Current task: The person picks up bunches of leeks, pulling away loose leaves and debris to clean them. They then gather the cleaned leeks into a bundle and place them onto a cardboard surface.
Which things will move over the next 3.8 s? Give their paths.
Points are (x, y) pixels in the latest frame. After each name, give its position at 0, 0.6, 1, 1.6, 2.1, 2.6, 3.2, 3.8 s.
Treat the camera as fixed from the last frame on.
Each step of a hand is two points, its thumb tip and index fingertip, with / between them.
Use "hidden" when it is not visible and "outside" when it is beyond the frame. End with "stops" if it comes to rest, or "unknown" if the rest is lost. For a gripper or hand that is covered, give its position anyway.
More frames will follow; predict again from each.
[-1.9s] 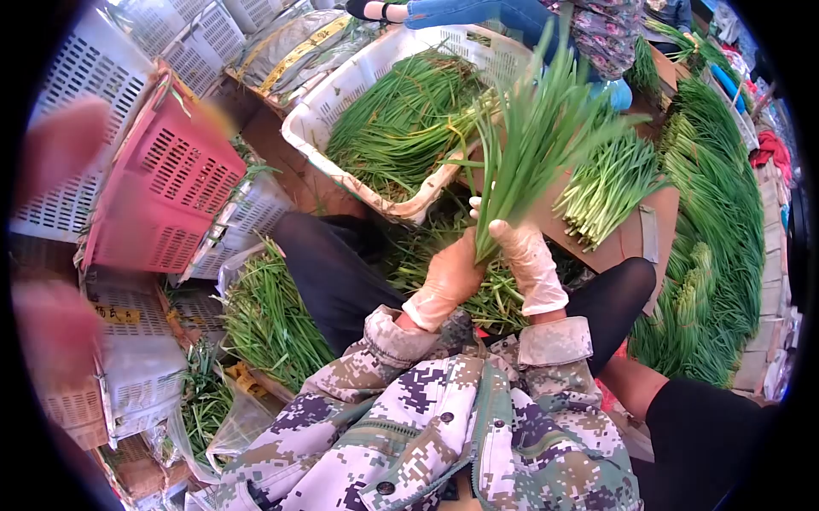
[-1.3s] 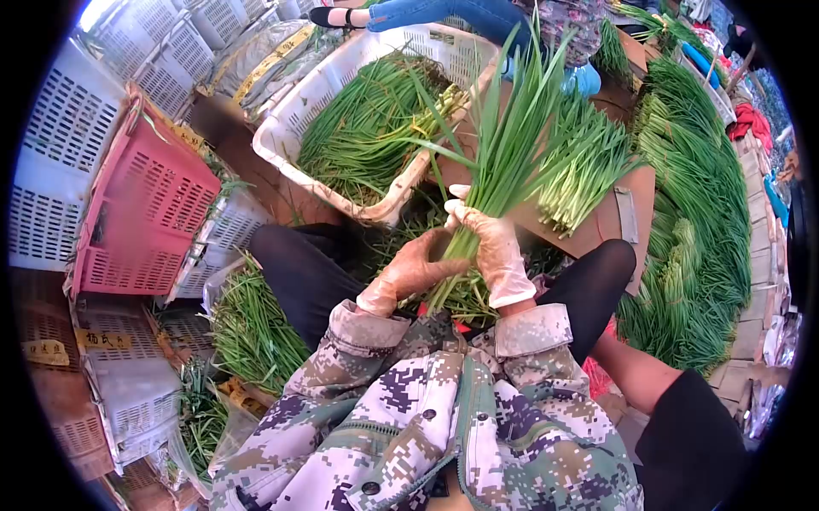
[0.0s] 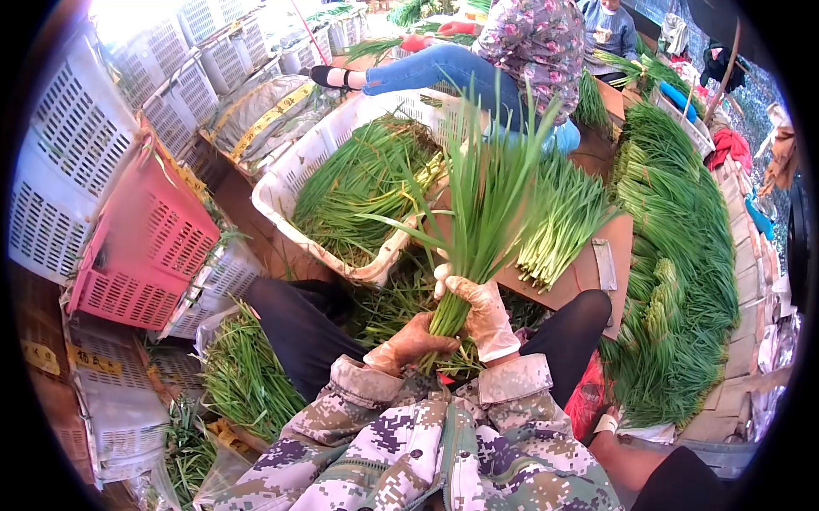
bunch of green leeks: (479, 236) (474, 242) (476, 246) (472, 249) (455, 253) (458, 246) (475, 255) (491, 256)
left hand: (459, 343)/(461, 329) (461, 334)/(464, 321) (464, 328)/(465, 321) (461, 328)/(462, 321) (455, 315)/(454, 309) (453, 309)/(451, 300) (462, 323)/(458, 320) (486, 319)/(486, 312)
right hand: (452, 277)/(445, 259) (462, 267)/(456, 247) (483, 245)/(491, 224) (612, 187)/(642, 170) (526, 245)/(520, 234) (460, 296)/(459, 287) (455, 247)/(467, 259) (552, 153)/(561, 159)

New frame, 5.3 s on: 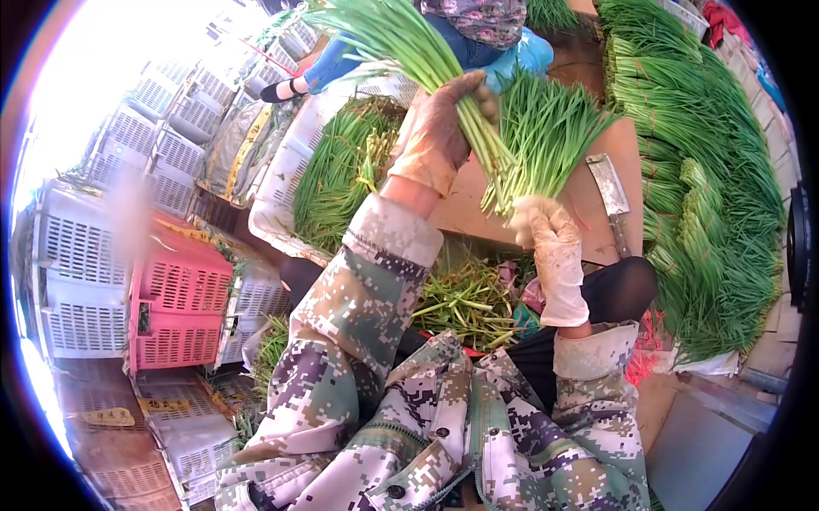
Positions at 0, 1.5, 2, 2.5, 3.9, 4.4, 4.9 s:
bunch of green leeks: (435, 70) (425, 113) (434, 108) (448, 123) (362, 115) (347, 120) (360, 113)
left hand: (476, 70)/(486, 71) (453, 135)/(477, 119) (479, 146)/(486, 125) (478, 159)/(492, 141) (424, 129)/(409, 107) (389, 123)/(383, 107) (407, 127)/(396, 113)
right hand: (531, 209)/(521, 204) (496, 229)/(485, 199) (491, 205)/(502, 181) (502, 200)/(496, 191) (452, 183)/(450, 182) (467, 219)/(464, 218) (438, 214)/(444, 211)

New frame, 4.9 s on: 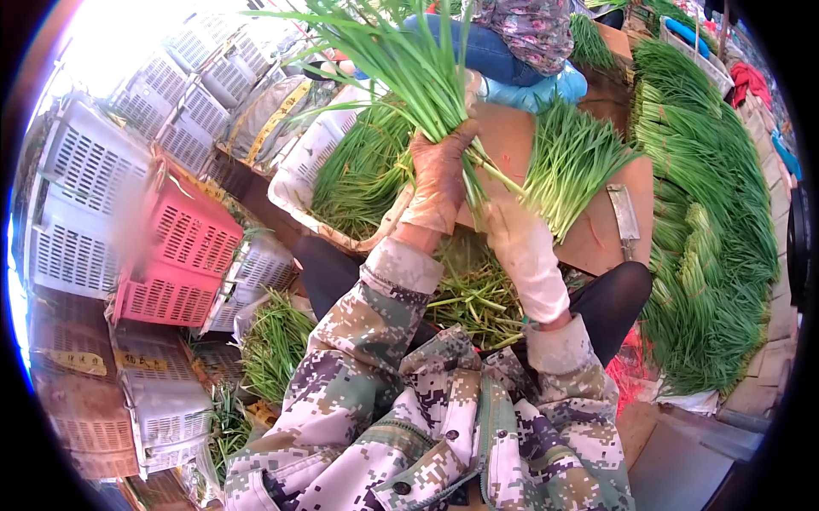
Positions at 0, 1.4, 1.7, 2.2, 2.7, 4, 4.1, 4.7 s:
bunch of green leeks: (433, 96) (463, 124) (431, 116) (442, 118) (407, 98) (385, 128) (399, 129) (464, 153)
left hand: (475, 118)/(466, 104) (489, 145)/(491, 134) (463, 137)/(462, 127) (479, 144)/(473, 132) (449, 120)/(446, 113) (414, 137)/(423, 130) (425, 146)/(432, 138) (497, 197)/(498, 183)
right hand: (487, 207)/(490, 207) (499, 179)/(507, 185) (520, 262)/(529, 265) (481, 199)/(485, 190) (506, 263)/(505, 270) (692, 271)/(682, 267) (762, 239)/(749, 226) (504, 230)/(508, 229)

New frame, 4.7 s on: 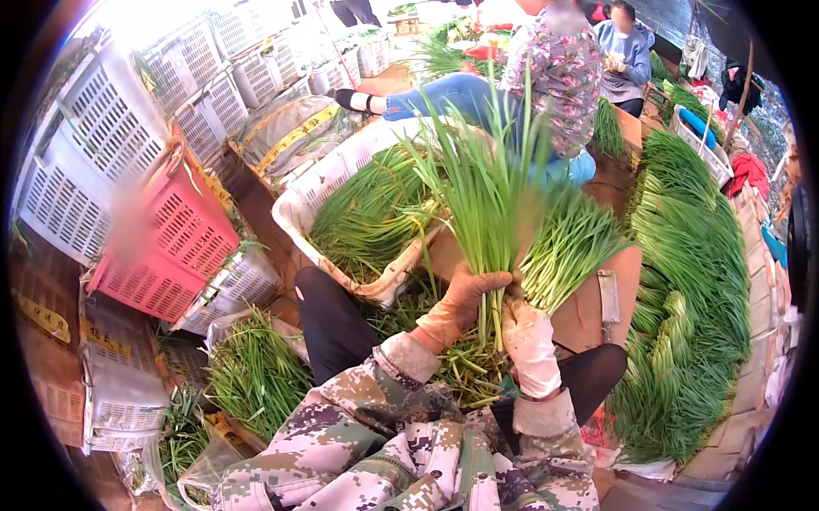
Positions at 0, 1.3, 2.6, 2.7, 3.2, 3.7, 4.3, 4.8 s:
bunch of green leeks: (489, 230) (553, 262) (513, 190) (512, 184) (506, 215) (486, 241) (490, 244) (500, 252)
left hand: (510, 276)/(512, 262) (528, 339)/(528, 328) (504, 259)/(500, 231) (506, 258)/(499, 228) (488, 307)/(486, 292) (482, 317)/(486, 300) (478, 318)/(481, 304) (482, 331)/(485, 318)
right hand: (506, 304)/(508, 302) (529, 313)/(517, 267) (487, 217)/(497, 205) (488, 213)/(499, 202) (479, 244)/(471, 239) (500, 282)/(508, 250) (547, 291)/(539, 294) (578, 110)/(570, 97)

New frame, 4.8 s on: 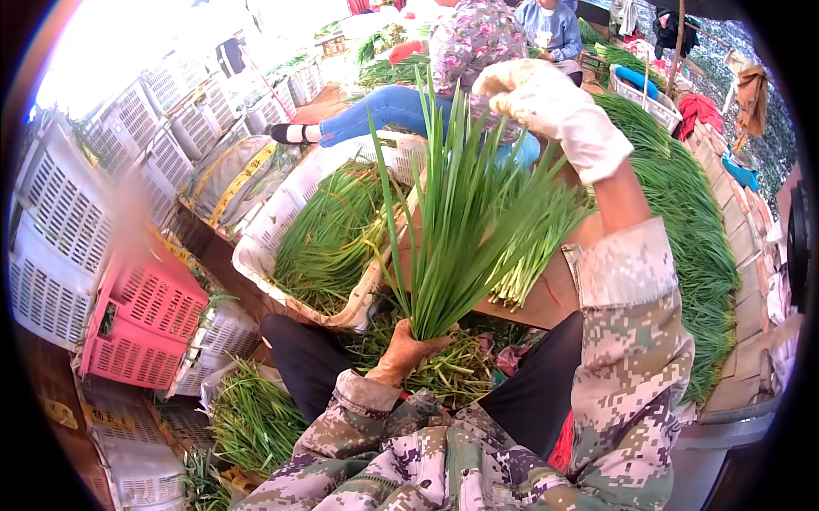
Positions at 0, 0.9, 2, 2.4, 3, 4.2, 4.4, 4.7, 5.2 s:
bunch of green leeks: (450, 255) (450, 255) (551, 187) (524, 227) (520, 246) hidden hidden hidden hidden
metal cleaver: (577, 269) (577, 269) (585, 273) (583, 250) (580, 268) stops
left hand: (450, 335)/(451, 322) (451, 337)/(453, 323) (552, 226)/(546, 218) (518, 258)/(509, 248) (495, 247)/(490, 247) (523, 256)/(531, 234) (530, 263)/(536, 239) stops
right hand: (493, 99)/(483, 88) (483, 134)/(476, 131) (603, 256)/(598, 253) (586, 249)/(581, 250) (547, 277)/(550, 284) (510, 276)/(524, 275) (511, 278)/(516, 277) (476, 332)/(478, 334) (520, 277)/(525, 271)

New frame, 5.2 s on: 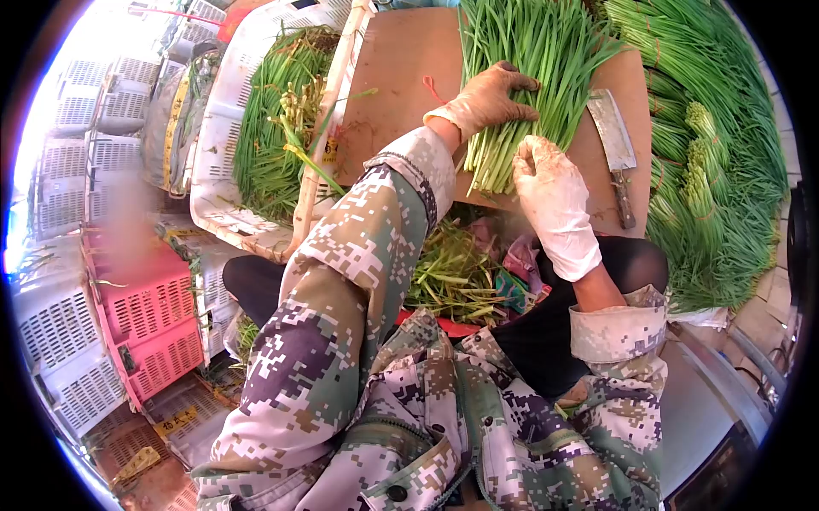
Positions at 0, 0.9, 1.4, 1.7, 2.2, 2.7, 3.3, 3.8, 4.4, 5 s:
bunch of leeks with yellowed leaves: hidden hidden hidden hidden hidden (216, 180) (216, 180) (248, 107) (124, 256) hidden
left hand: (534, 117)/(535, 82) (537, 116)/(533, 82) (537, 116)/(532, 81) (536, 115)/(533, 81) (538, 116)/(532, 81) (532, 110)/(532, 65) (300, 153)/(253, 117) (343, 89)/(326, 71) (126, 182)/(125, 179) (104, 331)/(91, 328)
right hand: (516, 158)/(524, 146) (525, 163)/(529, 175) (531, 182)/(538, 194) (525, 163)/(538, 170) (517, 183)/(525, 189) (456, 255)/(468, 251) (436, 271)/(446, 259) (433, 273)/(437, 263) (407, 274)/(415, 263) (224, 349)/(227, 347)

